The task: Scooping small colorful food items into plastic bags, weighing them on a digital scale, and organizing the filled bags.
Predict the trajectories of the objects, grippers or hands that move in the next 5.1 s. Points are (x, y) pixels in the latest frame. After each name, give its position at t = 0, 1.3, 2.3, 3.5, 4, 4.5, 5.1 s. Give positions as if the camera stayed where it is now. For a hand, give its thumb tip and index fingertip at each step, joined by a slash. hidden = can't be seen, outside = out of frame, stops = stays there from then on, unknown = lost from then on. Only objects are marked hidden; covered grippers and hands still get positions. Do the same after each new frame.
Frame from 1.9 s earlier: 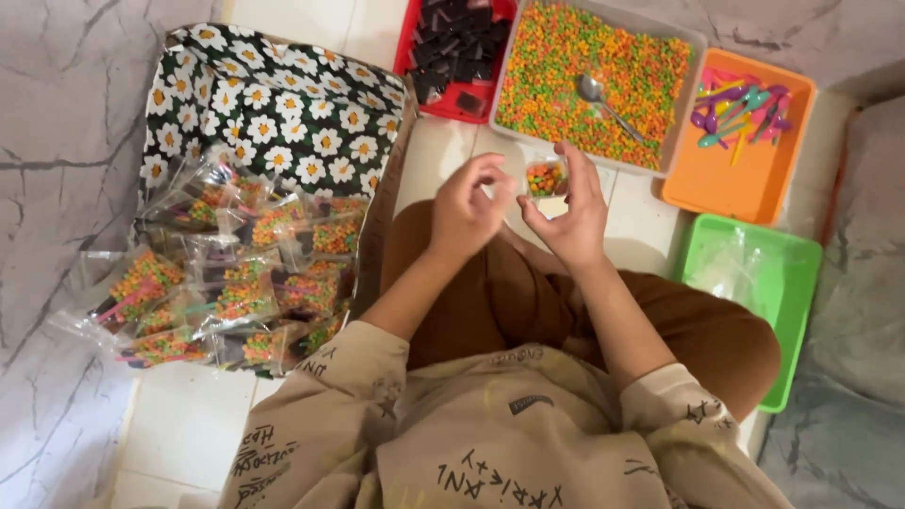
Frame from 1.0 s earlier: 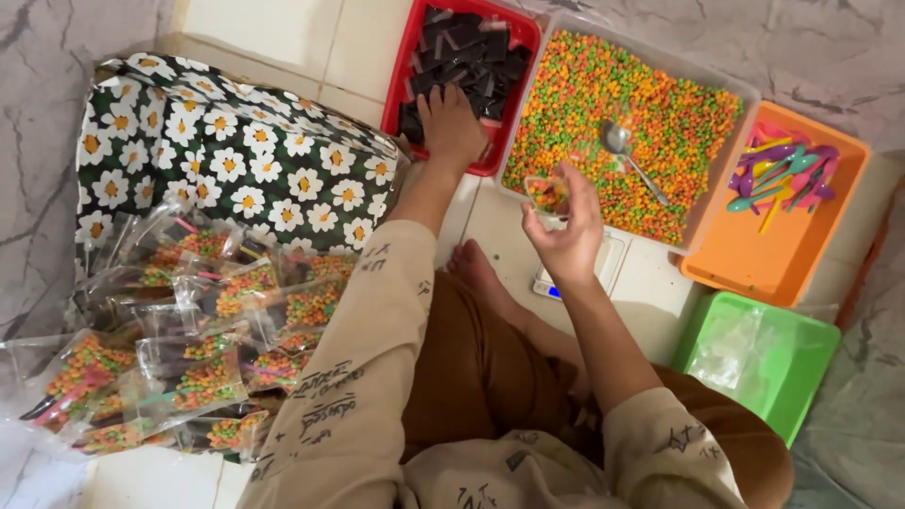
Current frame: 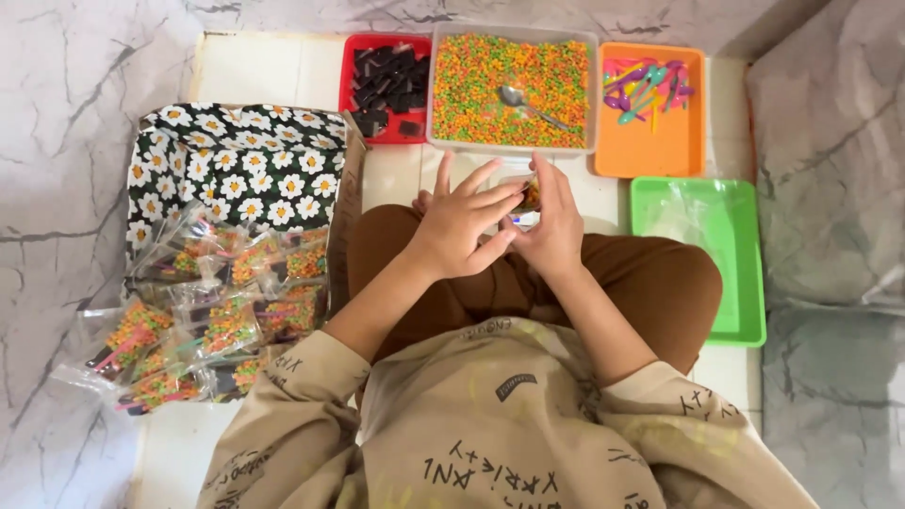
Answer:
clear plastic snack bag: (526, 198) (555, 363) (565, 372) (580, 377) (573, 372) (452, 384) outside
small dark sachet: (520, 195) (545, 266) (554, 289) (565, 286) (564, 302) hidden hidden
left hand: (516, 233)/(523, 197) (542, 279)/(531, 215) (558, 312)/(541, 288) (567, 288)/(568, 263) (568, 291)/(574, 282) (546, 285)/(546, 281) (461, 280)/(468, 274)
right hand: (500, 210)/(537, 152) (557, 261)/(574, 253) (598, 279)/(562, 253) (585, 274)/(594, 260) (576, 284)/(582, 275) (564, 280)/(574, 271) (555, 266)/(559, 238)

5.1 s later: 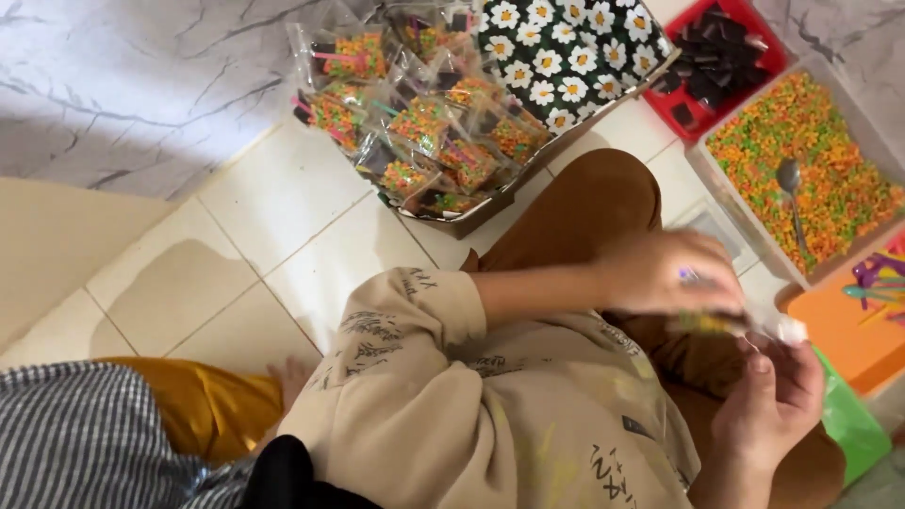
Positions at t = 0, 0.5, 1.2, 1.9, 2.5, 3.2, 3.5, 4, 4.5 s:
clear plastic snack bag: (714, 320) (428, 40) hidden hidden hidden (398, 80) stops
clear plastic snack bag: hidden hidden hidden (770, 470) outside (795, 352) (821, 352) (753, 379) (760, 364)
left hand: (729, 305)/(733, 305) (393, 34)/(397, 30) (655, 228)/(653, 203) (675, 227)/(672, 209) (658, 227)/(658, 215) (771, 348)/(796, 354) (811, 352)/(803, 348) (713, 389)/(847, 371) (690, 333)/(782, 314)
right hand: (761, 359)/(793, 343) (824, 419)/(837, 421) (837, 461)/(855, 455) (747, 463)/(792, 498) outside (788, 374)/(826, 364) (861, 408)/(871, 397) (751, 376)/(759, 366) (751, 402)/(805, 382)

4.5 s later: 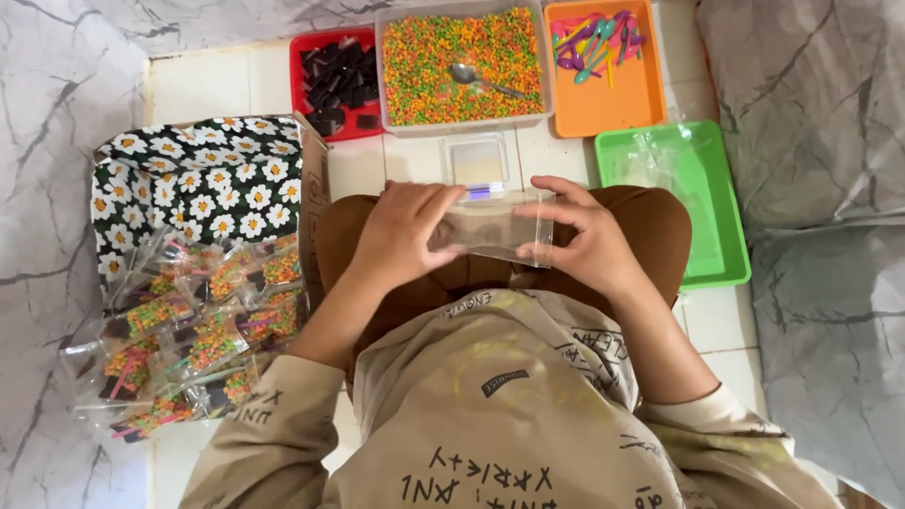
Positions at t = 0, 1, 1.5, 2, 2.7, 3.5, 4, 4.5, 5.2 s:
clear plastic snack bag: (495, 226) (512, 95) (513, 89) (503, 81) (431, 92) (412, 69) (415, 70) (416, 73) (419, 84)
yellow plastic spoon: (609, 71) (609, 71) (607, 61) (587, 36) (424, 62) (400, 31) (404, 31) (404, 34) (405, 54)
metal spoon: (484, 82) (484, 82) (484, 82) (484, 82) (482, 98) (460, 95) (458, 89) (459, 48) (461, 47)
left hand: (456, 249)/(463, 187) (529, 114)/(516, 68) (535, 105)/(520, 68) (526, 100)/(501, 53) (458, 106)/(418, 71) (440, 73)/(395, 56) (443, 74)/(398, 58) (442, 82)/(402, 57) (444, 91)/(402, 66)
right hand: (514, 256)/(518, 210) (600, 109)/(600, 114) (606, 95)/(613, 99) (620, 73)/(619, 68) (513, 118)/(515, 118) (488, 94)/(494, 87) (483, 106)/(487, 107) (486, 43)/(480, 47) (495, 35)/(488, 46)

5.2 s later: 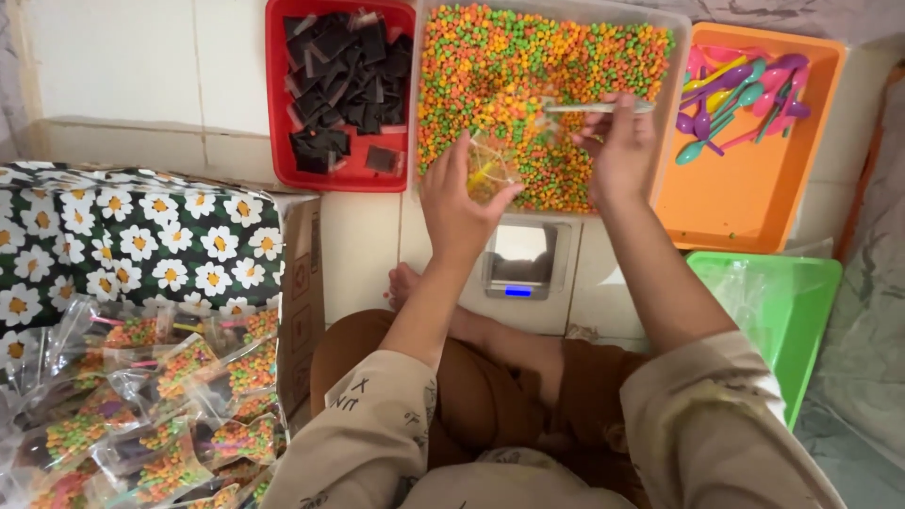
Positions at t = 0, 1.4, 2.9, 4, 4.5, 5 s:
clear plastic snack bag: (486, 170) (486, 179) (492, 177) (483, 183) (487, 185) (498, 188)
metal spoon: (568, 107) (581, 147) (585, 148) (542, 149) (610, 139) (596, 163)
left hand: (521, 187)/(466, 134) (528, 194)/(468, 141) (526, 196)/(475, 141) (526, 202)/(459, 147) (521, 205)/(463, 149) (533, 208)/(478, 151)
right hand: (630, 96)/(610, 99) (640, 128)/(622, 133) (640, 127)/(624, 130) (578, 140)/(566, 141) (683, 128)/(668, 127) (662, 147)/(651, 153)

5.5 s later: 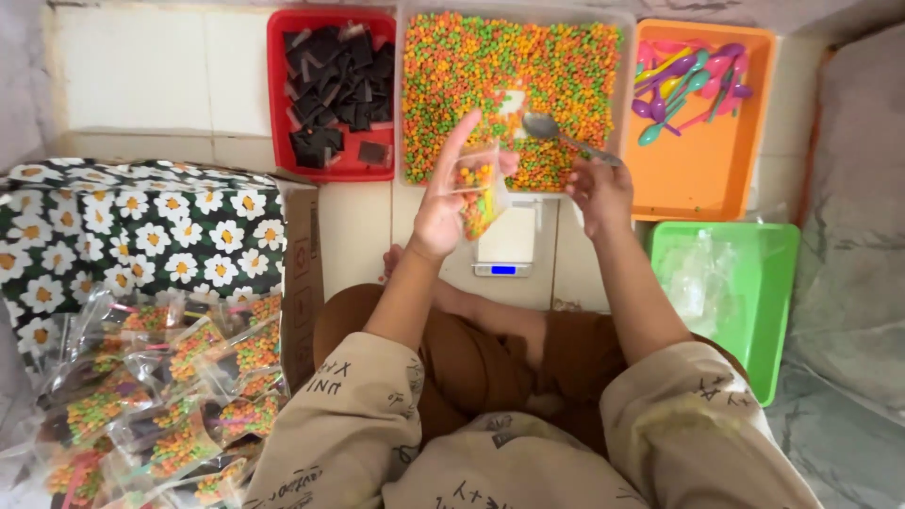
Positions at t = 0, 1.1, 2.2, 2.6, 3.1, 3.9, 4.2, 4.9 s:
clear plastic snack bag: (478, 189) outside (510, 237) (493, 183) (509, 190) (509, 190) (509, 190) (510, 173)
yellow plastic spoon: hidden hidden (504, 221) (493, 173) (513, 193) (513, 193) (513, 193) (513, 169)
metal spoon: (568, 140) (559, 59) stops
left hand: (471, 203)/(477, 112) outside (477, 231)/(458, 214) (463, 179)/(440, 166) (415, 313)/(386, 291) (422, 364)/(367, 324) (416, 321)/(387, 273) (475, 180)/(461, 175)
right hand: (597, 158)/(598, 155) outside (676, 431)/(699, 425) (665, 414)/(679, 402) (684, 417)/(714, 398) (718, 382)/(745, 364) (717, 376)/(745, 358) (702, 325)/(726, 307)

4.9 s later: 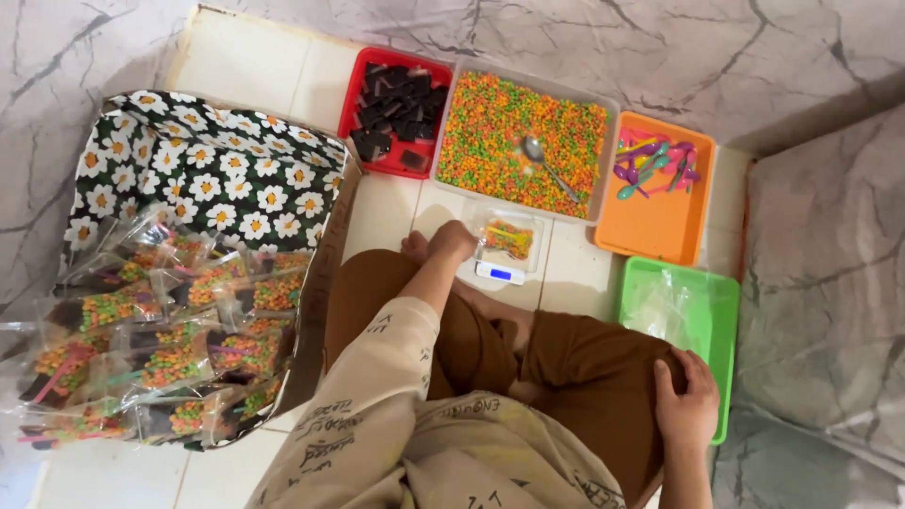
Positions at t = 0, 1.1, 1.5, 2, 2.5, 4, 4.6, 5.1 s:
clear plastic snack bag: (503, 238) (474, 191) (484, 194) (530, 240) (562, 329) (569, 389) (576, 425) (572, 424)
yellow plastic spoon: (506, 235) hidden hidden hidden hidden hidden (588, 431) hidden
small dark sachet: hidden hidden hidden (522, 222) (561, 348) (562, 397) (580, 418) (571, 412)
left hand: (476, 238)/(464, 237) (390, 127)/(379, 106) (394, 119)/(393, 89) (492, 278)/(512, 232) (546, 393)/(573, 368) (550, 394)/(579, 396) (591, 412)/(596, 393) (594, 415)/(599, 402)
right hand: (658, 363)/(674, 348) (455, 204)/(493, 170) (467, 210)/(498, 174) (501, 253)/(551, 216) (528, 338)/(579, 308) (563, 397)/(588, 365) (604, 401)/(611, 386) (601, 403)/(611, 398)

